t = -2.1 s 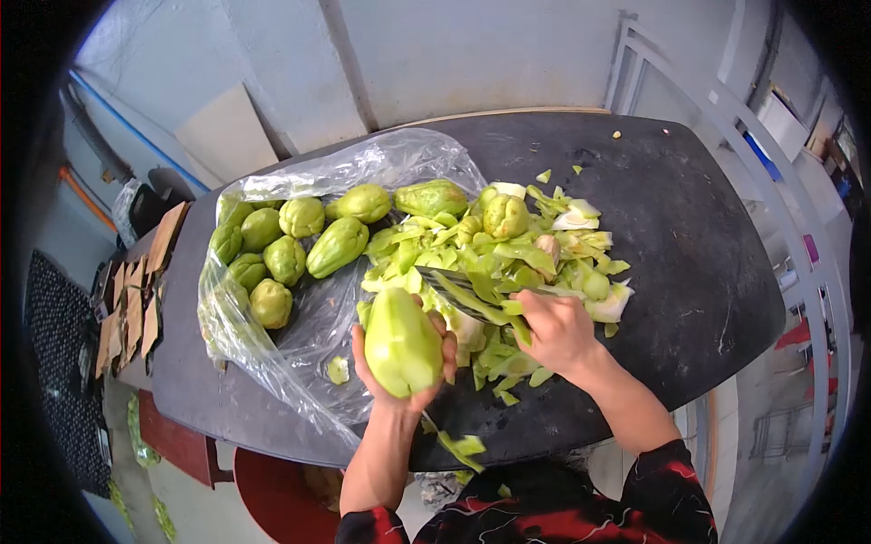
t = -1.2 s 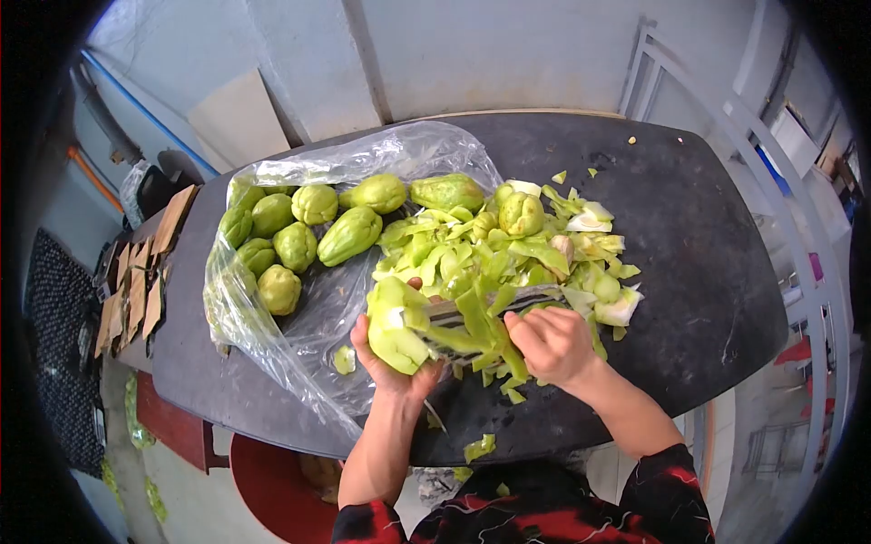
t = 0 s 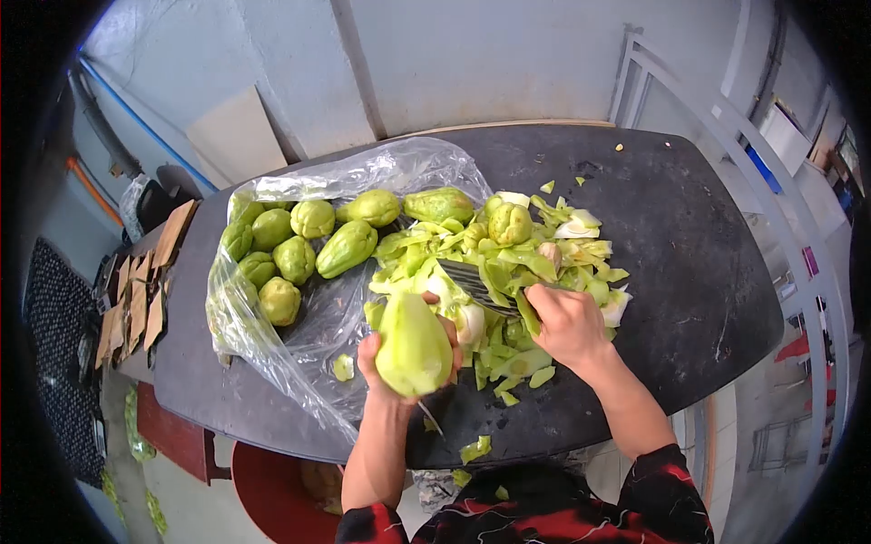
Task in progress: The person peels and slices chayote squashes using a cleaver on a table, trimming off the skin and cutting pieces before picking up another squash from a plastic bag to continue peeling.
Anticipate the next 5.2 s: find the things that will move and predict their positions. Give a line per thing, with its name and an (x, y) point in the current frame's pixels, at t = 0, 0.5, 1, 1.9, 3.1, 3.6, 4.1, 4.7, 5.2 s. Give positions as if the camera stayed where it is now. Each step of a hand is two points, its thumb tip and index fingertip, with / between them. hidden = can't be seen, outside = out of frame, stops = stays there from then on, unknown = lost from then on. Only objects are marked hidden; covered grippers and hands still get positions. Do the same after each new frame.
peeled chayote squash: (414, 345) (408, 302) (412, 336) (403, 332) (427, 289) (430, 303) (443, 309) (458, 318) (464, 318)
black patterned cleaver with wooden handle: (490, 287) (509, 283) (558, 294) (580, 246) (460, 299) (462, 317) (471, 305) (507, 280) (508, 278)
left hand: (358, 341)/(432, 304) (409, 312)/(375, 283) (496, 337)/(537, 289) (416, 338)/(394, 297) (398, 256)/(422, 248) (402, 261)/(415, 258) (414, 269)/(427, 266) (459, 323)/(466, 267) (472, 325)/(468, 267)
right hand: (533, 305)/(539, 305) (538, 318)/(548, 307) (550, 320)/(552, 314) (587, 274)/(595, 276) (481, 335)/(486, 323) (480, 343)/(491, 339) (483, 339)/(494, 338) (490, 357)/(503, 313) (495, 353)/(500, 321)

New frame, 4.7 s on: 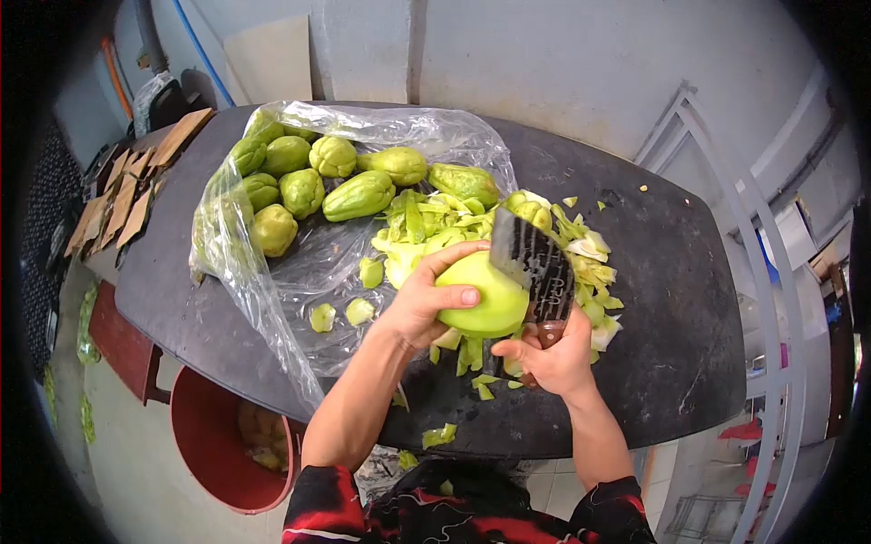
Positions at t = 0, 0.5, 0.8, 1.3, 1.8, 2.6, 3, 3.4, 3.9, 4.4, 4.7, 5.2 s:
peeled chayote squash: (482, 295) (488, 296) (487, 300) (494, 291) (494, 300) (494, 297) (488, 316) (485, 316) (485, 312) (479, 313) (480, 310) (489, 299)
black patterned cleaver with wooden handle: (533, 272) (530, 272) (522, 276) (518, 278) (508, 286) (509, 285) (495, 300) (487, 303) (479, 306) (478, 305) (478, 305) (491, 315)
left hand: (479, 301)/(492, 248) (490, 306)/(495, 249) (490, 300)/(494, 249) (495, 287)/(497, 250) (492, 288)/(496, 262) (484, 276)/(491, 248) (482, 291)/(496, 271) (480, 288)/(494, 273) (479, 280)/(492, 264) (472, 276)/(487, 256) (475, 271)/(485, 270) (466, 269)/(489, 255)
right hand: (498, 344)/(517, 304) (496, 343)/(510, 312) (493, 342)/(512, 297) (492, 332)/(524, 282) (494, 341)/(524, 274) (488, 337)/(517, 276) (488, 362)/(506, 286) (479, 363)/(510, 277) (473, 366)/(505, 279) unknown

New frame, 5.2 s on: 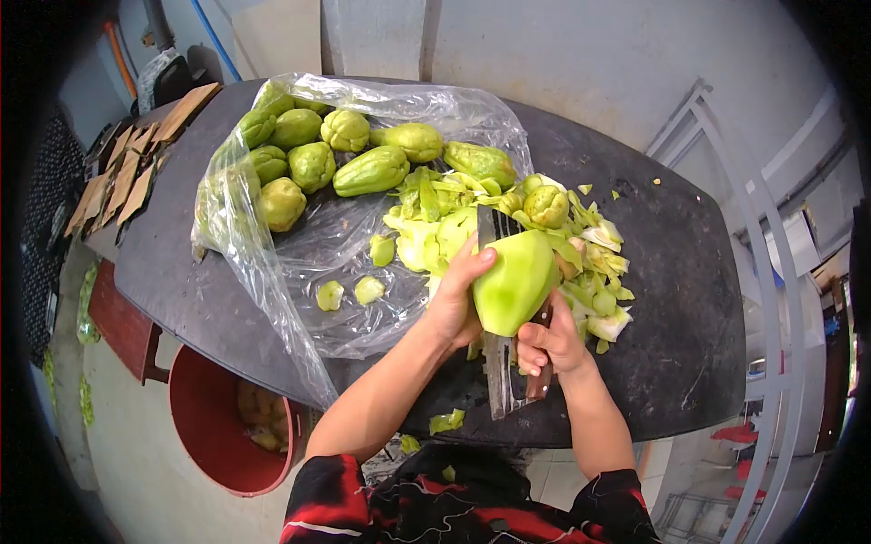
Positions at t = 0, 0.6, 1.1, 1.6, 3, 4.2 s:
peeled chayote squash: (512, 282) (477, 254) (388, 224) (389, 216) (440, 229) (483, 266)
black patterned cleaver with wooden handle: (509, 299) (501, 285) (469, 247) (521, 218) (512, 292) (537, 275)
peeled chayote half: hidden (510, 261) (464, 205) (413, 202) stops
left hand: (489, 250)/(509, 237) (483, 224)/(465, 215) (360, 183)/(368, 187) (333, 200)/(377, 186) (393, 207)/(439, 193) (458, 244)/(496, 232)
right hand: (520, 330)/(521, 267) (510, 301)/(509, 261) (460, 231)/(474, 224) (524, 222)/(531, 217) (531, 307)/(520, 299) (549, 289)/(552, 314)

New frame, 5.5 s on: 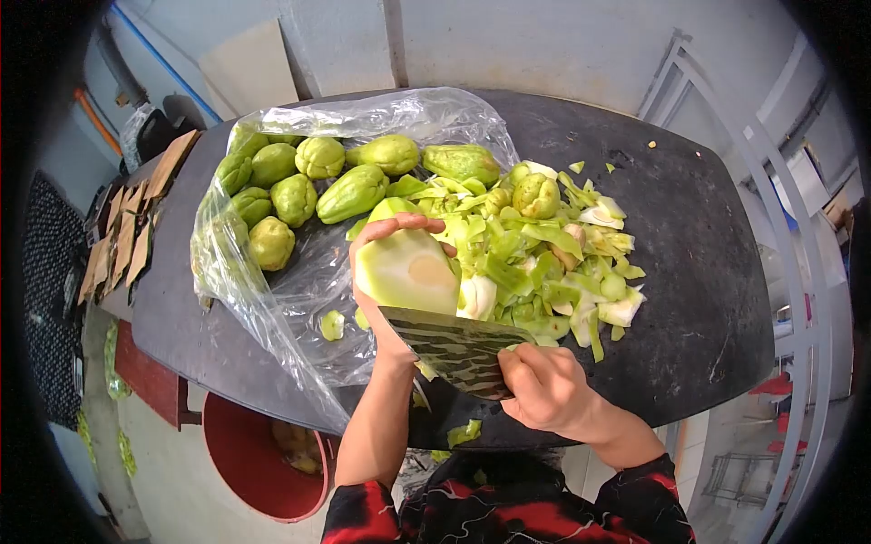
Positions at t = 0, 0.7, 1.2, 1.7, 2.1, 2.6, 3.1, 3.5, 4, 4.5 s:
peeled chayote squash: (407, 275) (460, 282) (463, 286) (453, 290) (446, 266) (445, 281) (477, 300) (474, 280) (458, 272) (432, 253)
black patterned cleaver with wooden handle: (456, 348) (454, 326) (459, 312) (492, 287) (549, 266) (532, 291) (521, 292) (522, 282) (519, 275) (528, 272)
left hand: (428, 279)/(390, 217) (495, 350)/(450, 237) (491, 343)/(466, 237) (487, 331)/(471, 235) (435, 301)/(456, 215) (418, 311)/(453, 227) (450, 326)/(464, 255) (453, 306)/(455, 240) (453, 291)/(438, 226) (459, 246)/(427, 225)
right hand: (504, 375)/(501, 359) (503, 356)/(504, 342) (502, 362)/(515, 351) (525, 321)/(528, 305) (568, 293)/(570, 296) (555, 311)/(559, 314) (538, 319)/(539, 321) (534, 311)/(533, 306) (527, 297)/(527, 295) (546, 269)/(553, 280)

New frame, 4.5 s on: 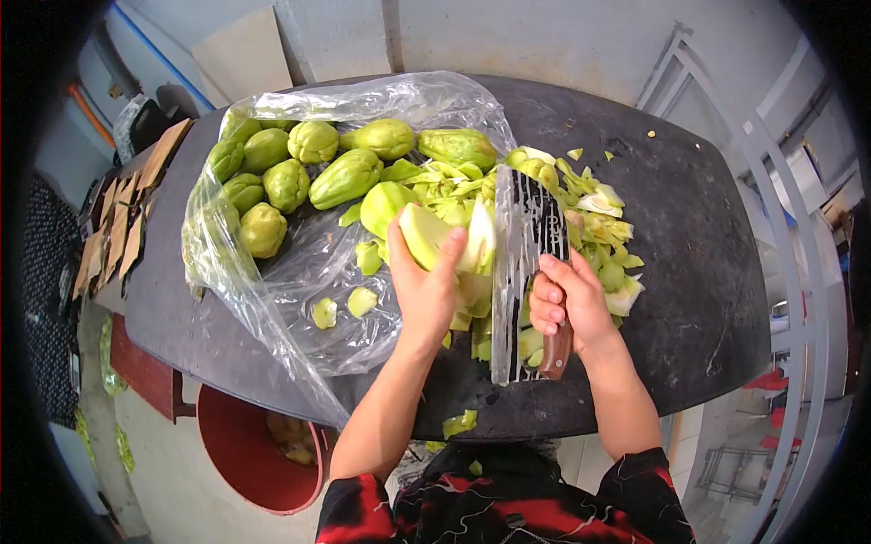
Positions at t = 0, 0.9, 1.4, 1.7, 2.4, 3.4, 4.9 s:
peeled chayote squash: (427, 238) (433, 255) (460, 269) (462, 270) (471, 277) (484, 285) (429, 253)
black patterned cleaver with wooden handle: (527, 258) (523, 275) (528, 264) (529, 266) (527, 262) (531, 265) (460, 315)
left hand: (455, 230)/(421, 209) (381, 221)/(445, 206) (416, 237)/(468, 224) (416, 240)/(465, 222) (430, 250)/(474, 232) (455, 250)/(497, 250) (434, 269)/(385, 209)
right hand: (545, 255)/(552, 267) (540, 295)/(539, 288) (542, 287)/(540, 289) (547, 288)/(551, 293) (541, 291)/(541, 294) (547, 288)/(542, 288) (498, 370)/(518, 363)

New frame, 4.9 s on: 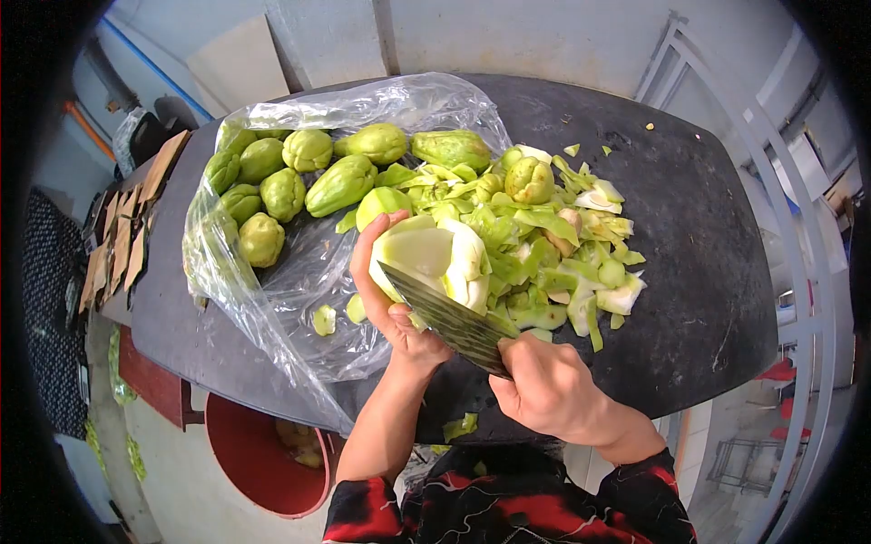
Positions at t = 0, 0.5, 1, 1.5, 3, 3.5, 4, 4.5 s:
peeled chayote squash: (415, 261) (411, 255) (395, 257) (337, 260) (379, 253) (381, 262) (391, 269) (379, 259)
black patterned cleaver with wooden handle: (452, 321) (441, 322) (447, 319) (465, 300) (454, 312) (465, 294) (470, 296) (481, 291)
left hand: (420, 278)/(371, 219) (423, 265)/(369, 221) (362, 311)/(349, 218) (269, 308)/(286, 222) (322, 259)/(347, 217) (312, 268)/(348, 219) (368, 307)/(340, 238) (301, 264)/(347, 209)
right hand: (492, 376)/(510, 369) (484, 372)/(503, 369) (495, 364)/(503, 358) (504, 349)/(515, 345) (488, 361)/(492, 349) (487, 350)/(503, 348) (494, 356)/(511, 352) (506, 343)/(524, 341)

